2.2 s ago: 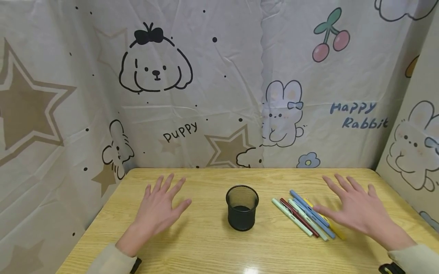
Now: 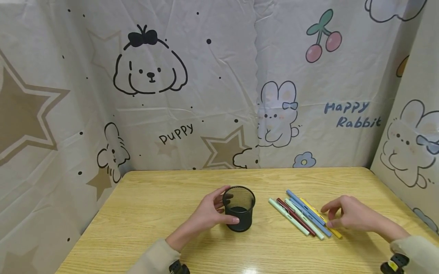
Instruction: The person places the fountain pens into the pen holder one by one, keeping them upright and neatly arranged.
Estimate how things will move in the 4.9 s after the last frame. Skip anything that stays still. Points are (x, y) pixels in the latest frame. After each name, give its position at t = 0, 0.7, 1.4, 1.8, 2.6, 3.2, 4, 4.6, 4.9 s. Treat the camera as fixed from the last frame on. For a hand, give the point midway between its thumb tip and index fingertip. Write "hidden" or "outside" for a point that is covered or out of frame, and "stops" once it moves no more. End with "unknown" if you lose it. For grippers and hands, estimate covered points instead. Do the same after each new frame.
yellow fountain pen: (321, 218) (324, 217) (330, 217) (330, 217) (330, 218) (331, 218) (332, 216) (332, 209) (324, 204)
right hand: (320, 217) (323, 215) (326, 214) (325, 215) (324, 216) (323, 216) (326, 214) (324, 206) (318, 202)

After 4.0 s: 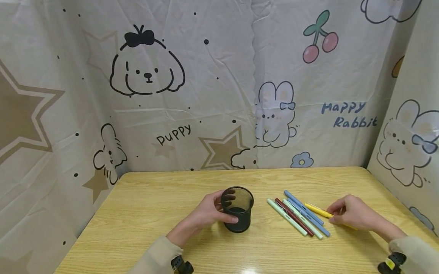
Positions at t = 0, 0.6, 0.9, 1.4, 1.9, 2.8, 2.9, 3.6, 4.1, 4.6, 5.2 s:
yellow fountain pen: (330, 216) (330, 208) (322, 203) (312, 200) (298, 195) (274, 187) (271, 186) (252, 179) (243, 179) (237, 185) (235, 190)
right hand: (324, 214) (322, 206) (316, 202) (306, 198) (293, 193) (271, 186) (269, 185) (250, 180) (240, 180) (235, 184) (233, 189)

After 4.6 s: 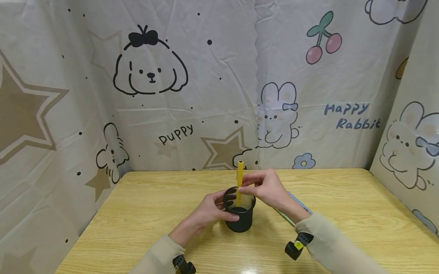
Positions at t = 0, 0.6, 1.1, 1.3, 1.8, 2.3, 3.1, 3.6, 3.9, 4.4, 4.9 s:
yellow fountain pen: (239, 185) (237, 190) (235, 192) (235, 193) (233, 194) (236, 207) stops
right hand: (237, 185) (235, 190) (233, 192) (233, 193) (232, 193) (256, 184) (301, 196) (305, 203) (304, 205) stops

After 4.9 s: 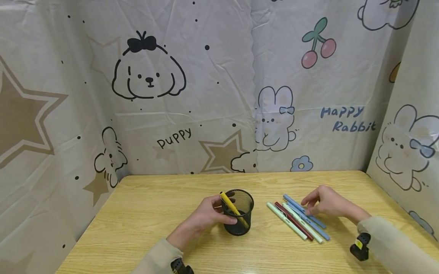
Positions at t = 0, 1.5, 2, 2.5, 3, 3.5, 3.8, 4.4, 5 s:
blue fountain pen: (305, 211) (309, 209) (309, 209) (309, 210) (309, 208) (312, 205) (308, 202) (298, 199) (291, 198)
right hand: (300, 209) (304, 209) (302, 209) (302, 209) (303, 209) (305, 204) (302, 201) (292, 198) (286, 197)

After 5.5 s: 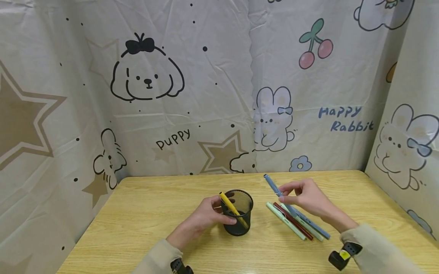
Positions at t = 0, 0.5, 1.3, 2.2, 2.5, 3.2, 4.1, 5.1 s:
blue fountain pen: (281, 195) (272, 194) (261, 183) (248, 179) (244, 180) (241, 188) (236, 196) (235, 207)
right hand: (276, 194) (269, 191) (258, 183) (246, 179) (242, 180) (239, 187) (236, 192) (278, 189)

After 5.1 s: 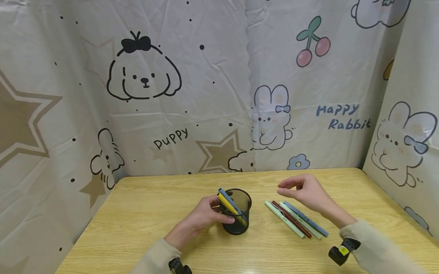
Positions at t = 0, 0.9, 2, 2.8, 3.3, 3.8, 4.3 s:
right hand: (276, 187) (299, 204) (302, 215) stops

